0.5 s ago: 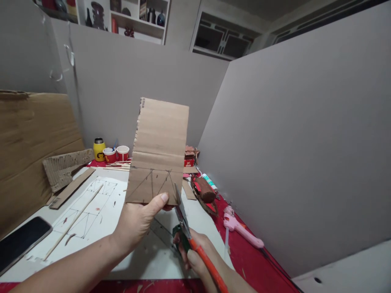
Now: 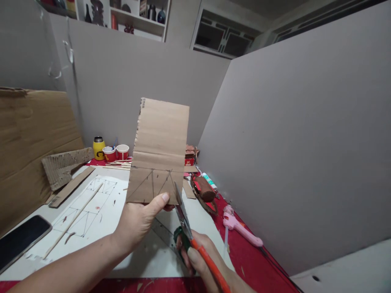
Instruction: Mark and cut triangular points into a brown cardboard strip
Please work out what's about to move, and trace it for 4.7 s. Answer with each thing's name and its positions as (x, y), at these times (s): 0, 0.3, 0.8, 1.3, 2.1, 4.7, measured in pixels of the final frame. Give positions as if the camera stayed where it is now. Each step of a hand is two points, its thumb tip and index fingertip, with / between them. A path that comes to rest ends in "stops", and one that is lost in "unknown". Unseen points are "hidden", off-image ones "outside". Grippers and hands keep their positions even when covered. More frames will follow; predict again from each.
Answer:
brown cardboard strip with marked triangles: (159, 152) (159, 152) (159, 153) (164, 155) (155, 161) (158, 166)
right hand: (188, 248)/(179, 255) (186, 248)/(180, 258) (189, 248)/(180, 256) (188, 249)/(185, 260) (182, 245)/(182, 260) (185, 247)/(184, 262)

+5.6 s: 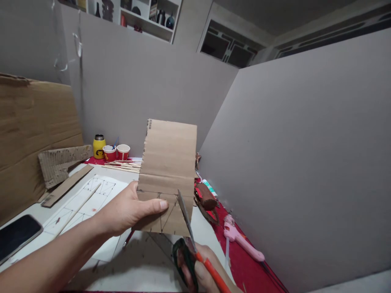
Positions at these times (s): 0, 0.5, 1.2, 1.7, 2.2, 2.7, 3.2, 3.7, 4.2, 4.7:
brown cardboard strip with marked triangles: (167, 175) (167, 175) (163, 171) (138, 156) (137, 161) (139, 165) (140, 165) (143, 168) stops
scissors with orange and green handles: (192, 245) (193, 245) (189, 240) (182, 237) (181, 245) (182, 245) (183, 243) (183, 241) stops
left hand: (174, 204)/(175, 187) (175, 202)/(175, 183) (170, 196)/(170, 179) (146, 170)/(142, 161) (158, 180)/(151, 168) (165, 187)/(155, 174) (172, 196)/(164, 183) (173, 198)/(168, 188) (170, 197)/(169, 191) (171, 197)/(167, 185)
right hand: (195, 261)/(181, 269) (195, 257)/(188, 277) (189, 261)/(173, 262) (182, 266)/(165, 259) (181, 271)/(173, 268) (183, 269)/(171, 267) (188, 269)/(164, 257) (186, 265)/(165, 253) (182, 261)/(164, 249) (185, 259)/(169, 258)

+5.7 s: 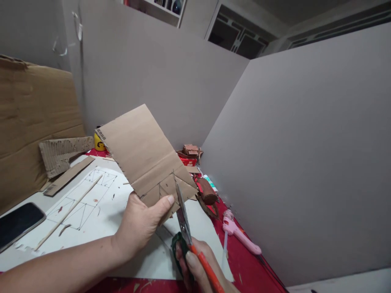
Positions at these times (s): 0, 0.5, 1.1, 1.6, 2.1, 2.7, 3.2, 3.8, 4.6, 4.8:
brown cardboard strip with marked triangles: (145, 163) (145, 164) (149, 169) (149, 170) (153, 174) (152, 175) (154, 177) (154, 177) (158, 180) (159, 180)
scissors with orange and green handles: (185, 230) (184, 232) (186, 233) (188, 234) (189, 234) hidden hidden (195, 238) stops
left hand: (175, 191)/(168, 179) (170, 183)/(158, 166) (173, 189)/(163, 174) (170, 185)/(160, 169) (172, 187)/(162, 171) (173, 188)/(162, 170) (176, 191)/(165, 173) (176, 191)/(167, 172) (179, 195)/(169, 176) (179, 196)/(169, 176)

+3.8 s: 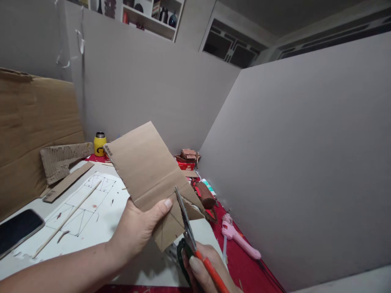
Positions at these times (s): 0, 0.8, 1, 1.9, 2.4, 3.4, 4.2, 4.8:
brown cardboard strip with marked triangles: (151, 181) (155, 184) (155, 183) (158, 187) (158, 186) (131, 156) (172, 197) (171, 203)
scissors with orange and green handles: (190, 240) (190, 239) (190, 239) (192, 239) (192, 239) (163, 237) (196, 272) (196, 272)
left hand: (171, 194)/(163, 176) (174, 198)/(166, 180) (173, 198)/(166, 180) (179, 202)/(169, 181) (178, 203)/(168, 182) (146, 166)/(144, 161) (185, 214)/(184, 205) (185, 214)/(181, 202)
right hand: (190, 257)/(193, 280) (188, 254)/(185, 275) (189, 254)/(187, 275) (192, 254)/(183, 274) (192, 254)/(179, 269) (173, 250)/(176, 249) (194, 236)/(183, 225) (195, 236)/(190, 249)

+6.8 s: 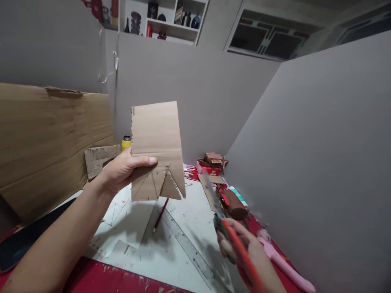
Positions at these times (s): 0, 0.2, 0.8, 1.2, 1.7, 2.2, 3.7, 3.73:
brown cardboard strip with marked triangles: (157, 151) (172, 170) (201, 214) (214, 207) (206, 228) (201, 224) (144, 202) (143, 202)
scissors with orange and green handles: (222, 223) (235, 224) (251, 229) (303, 250) outside outside (201, 272) (201, 272)
left hand: (160, 162)/(162, 151) (175, 178)/(177, 168) (207, 225)/(210, 215) (196, 216)/(201, 223) (220, 290)/(210, 255) (207, 287)/(203, 256) (151, 211)/(151, 199) (152, 212)/(151, 198)
right hand: (215, 238)/(214, 232) (223, 236)/(219, 249) (222, 243)/(225, 243) (238, 238)/(239, 238) (225, 268)/(228, 264) (221, 268)/(220, 262) outside outside

